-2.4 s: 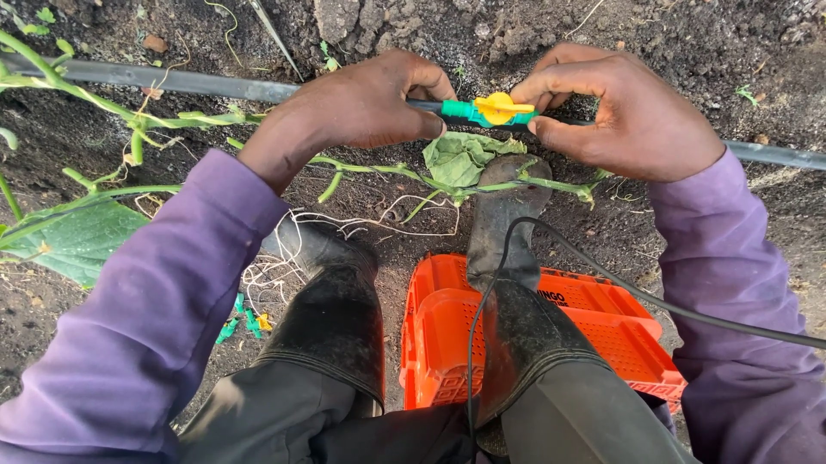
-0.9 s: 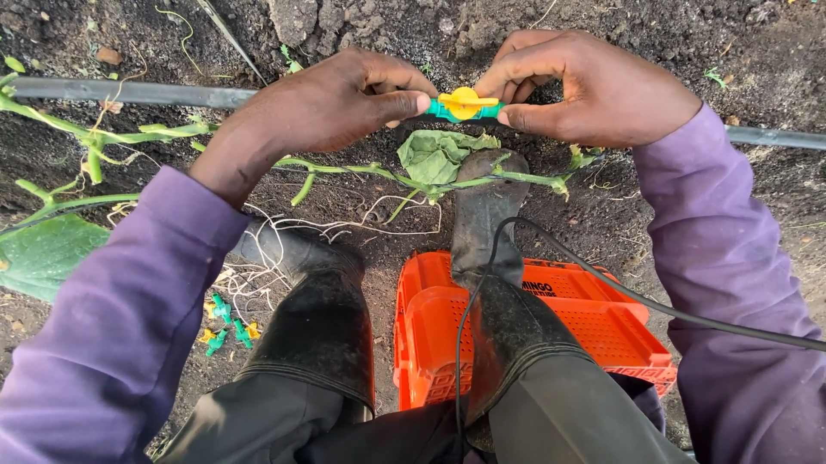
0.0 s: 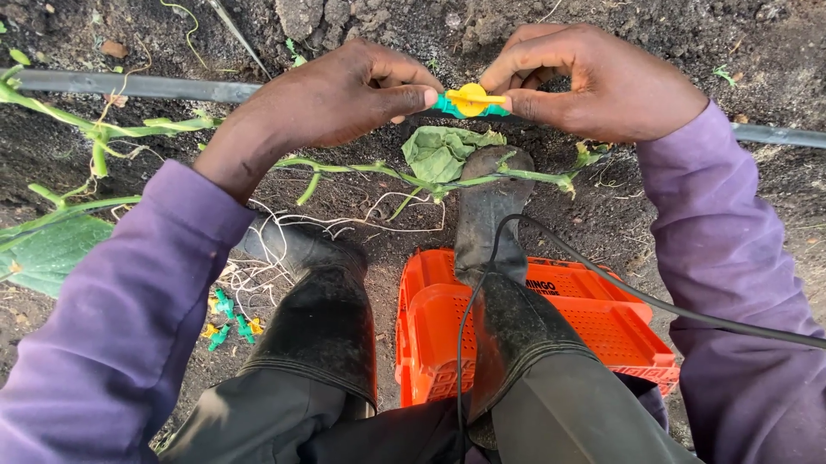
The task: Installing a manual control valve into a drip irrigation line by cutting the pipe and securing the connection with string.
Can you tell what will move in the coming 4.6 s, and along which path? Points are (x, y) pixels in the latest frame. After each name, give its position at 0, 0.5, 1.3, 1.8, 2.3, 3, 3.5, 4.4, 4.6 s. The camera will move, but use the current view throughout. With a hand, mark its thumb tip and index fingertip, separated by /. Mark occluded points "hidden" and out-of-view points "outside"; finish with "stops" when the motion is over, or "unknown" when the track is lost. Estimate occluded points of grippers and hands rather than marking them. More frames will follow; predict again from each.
left hand: (440, 98)/(449, 111) (436, 98)/(444, 110) (435, 98)/(441, 111) (438, 98)/(441, 116) (430, 76)/(401, 120) (416, 84)/(422, 122) (412, 93)/(417, 121) (413, 116)/(427, 109) (428, 124)/(415, 119)
right hand: (503, 103)/(478, 93) (495, 101)/(475, 94) (491, 117)/(465, 88) (495, 113)/(466, 87) stops

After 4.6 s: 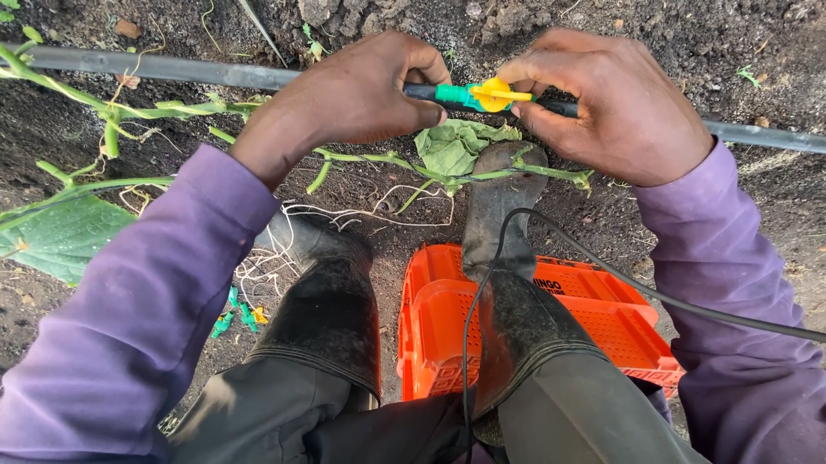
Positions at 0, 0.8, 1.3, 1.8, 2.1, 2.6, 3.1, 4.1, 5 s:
left hand: (446, 116)/(433, 111) (432, 123)/(443, 100) (441, 114)/(443, 104) (446, 115)/(443, 103) (446, 112)/(447, 102) (453, 112)/(449, 104) (454, 114)/(447, 109) (465, 104)/(455, 116) (466, 109)/(454, 114)
right hand: (517, 102)/(494, 76) (522, 103)/(495, 71) (518, 104)/(492, 73) (519, 106)/(493, 78) (522, 106)/(493, 81) (520, 108)/(492, 84) (526, 108)/(490, 82) (519, 104)/(498, 89) (534, 104)/(498, 96)

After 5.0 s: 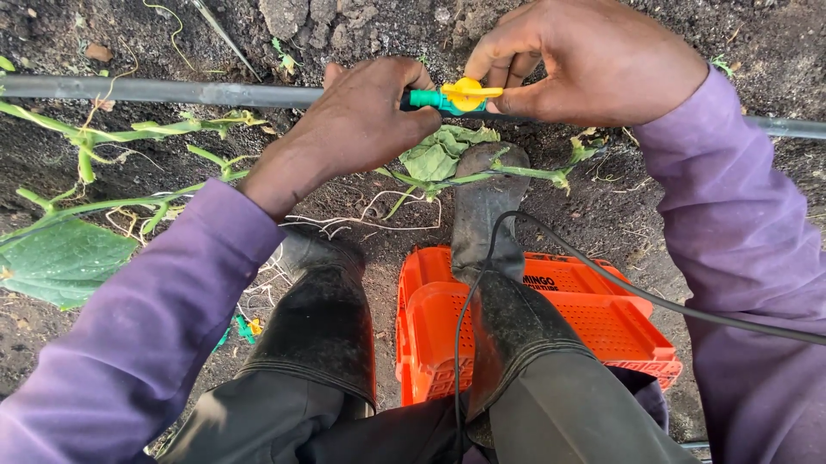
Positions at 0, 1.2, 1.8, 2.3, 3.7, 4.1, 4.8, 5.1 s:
green valve with yellow handle: (458, 98) outside outside stops
scissors with black and teal handles: (217, 26) (217, 26) (217, 26) outside (485, 167) (470, 178) (456, 201) (451, 182)
black drip irrigation pipe: (405, 99) (373, 107) (323, 102) (335, 102) (410, 95) (407, 95) (405, 87) (401, 87)
left hand: (435, 114)/(424, 118) (436, 119)/(422, 126) (421, 117)/(409, 111) (422, 115)/(417, 120) (443, 108)/(422, 117) (446, 99)/(423, 111) (438, 96)/(424, 102) (429, 101)/(426, 87)
right hand: (501, 105)/(465, 99) outside outside outside (463, 220)/(451, 186) (494, 214)/(442, 188) (449, 259)/(480, 255) (438, 242)/(474, 245)

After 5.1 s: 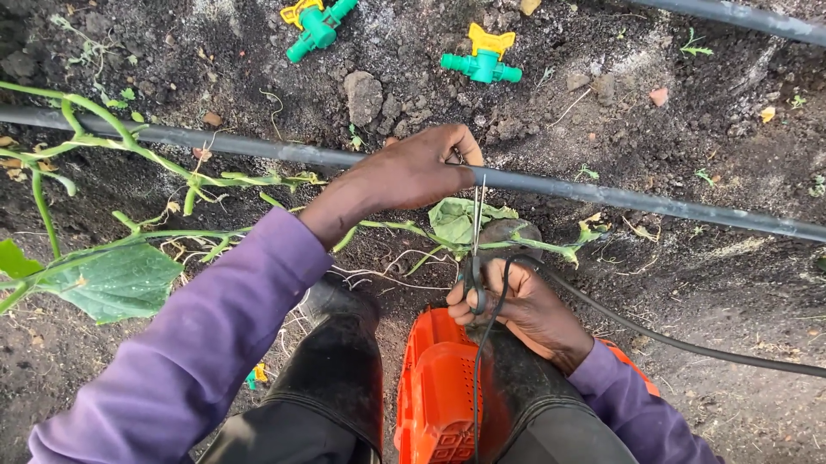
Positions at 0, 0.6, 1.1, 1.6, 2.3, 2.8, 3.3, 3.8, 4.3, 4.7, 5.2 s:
scissors with black and teal handles: (475, 247) (475, 228) (475, 225) (474, 224) (472, 224) (472, 228) stops
black drip irrigation pipe: (452, 171) (446, 176) (446, 177) (445, 178) (447, 179) (450, 183) (450, 186) stops
left hand: (473, 183)/(469, 172) (470, 178)/(467, 161) (472, 188)/(467, 170) (472, 194)/(469, 175) (460, 176)/(470, 166) (456, 182)/(470, 171) (460, 189)/(471, 190) (463, 186)/(473, 188) (464, 190)/(474, 192) stops
right hand: (466, 295)/(495, 301) (468, 269)/(490, 277) (467, 267)/(491, 277) (467, 265)/(489, 277) (465, 266)/(491, 283) (459, 275)/(493, 290) (459, 277)/(493, 292) (459, 276)/(496, 291) (458, 277)/(497, 292) (461, 278)/(498, 294) (460, 278)/(499, 298)

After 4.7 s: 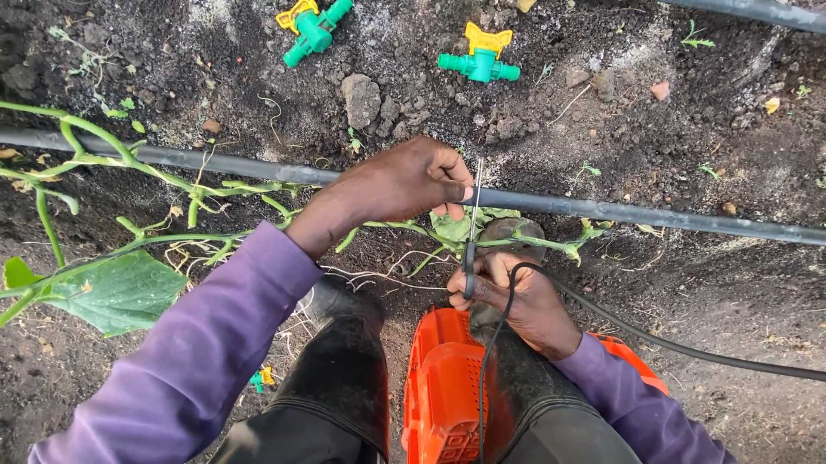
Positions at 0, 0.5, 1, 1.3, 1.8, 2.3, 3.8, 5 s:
green valve with yellow handle: (481, 57) (481, 57) (481, 57) (481, 57) (481, 57) (481, 57) (500, 192) (478, 206)
scissors with black and teal handles: (472, 232) (472, 233) (473, 234) (518, 215) (587, 120) (605, 104) stops
black drip irrigation pipe: (452, 193) (453, 193) (444, 181) (442, 180) (431, 178) (430, 177) (437, 177) (430, 196)
left hand: (464, 193)/(472, 196) (465, 190)/(470, 200) (449, 175)/(460, 182) (446, 174)/(456, 181) (435, 196)/(435, 191) (422, 194)/(434, 169) (416, 190)/(440, 162) (431, 214)/(443, 180)
right hand: (462, 280)/(500, 296) (461, 280)/(501, 300) (461, 278)/(494, 292) (498, 266)/(517, 256) (592, 160)/(601, 145) (624, 136)/(629, 124) (481, 213)/(490, 172) (489, 215)/(459, 196)

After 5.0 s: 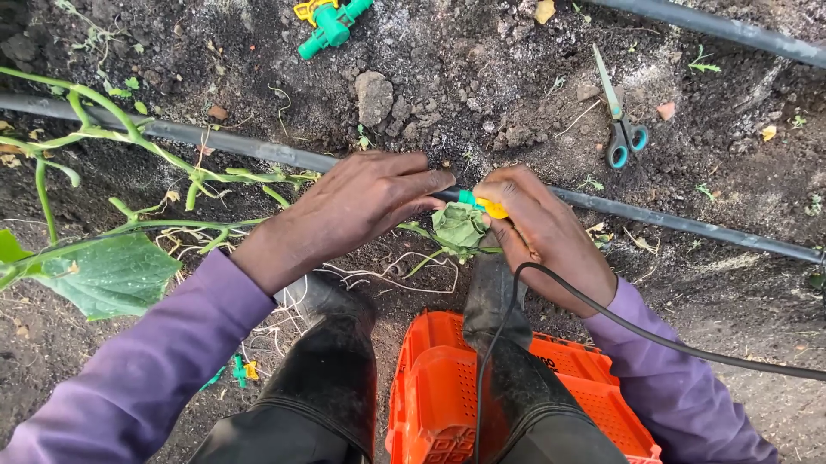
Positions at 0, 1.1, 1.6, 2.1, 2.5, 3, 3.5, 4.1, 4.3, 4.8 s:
green valve with yellow handle: (488, 206) (485, 212) (467, 224) (482, 211) (483, 213) (483, 206) (486, 198) stops
black drip irrigation pipe: (441, 193) (432, 196) (427, 202) (430, 201) (432, 202) (432, 194) (433, 184) (434, 188) stops
left hand: (442, 212)/(454, 179) (429, 215)/(415, 189) (424, 221)/(415, 192) (435, 221)/(400, 201) (428, 230)/(411, 207) (427, 210)/(419, 192) (420, 196)/(417, 185) (427, 200)/(408, 183) (428, 198)/(414, 177) (413, 194)/(406, 195)
right hand: (498, 216)/(470, 195) (486, 231)/(477, 200) (503, 270)/(455, 218) (473, 226)/(468, 190) (476, 233)/(469, 197) (467, 225)/(467, 198) (475, 221)/(474, 177) (481, 207)/(473, 187) (481, 209)/(473, 184) (482, 224)/(471, 184)

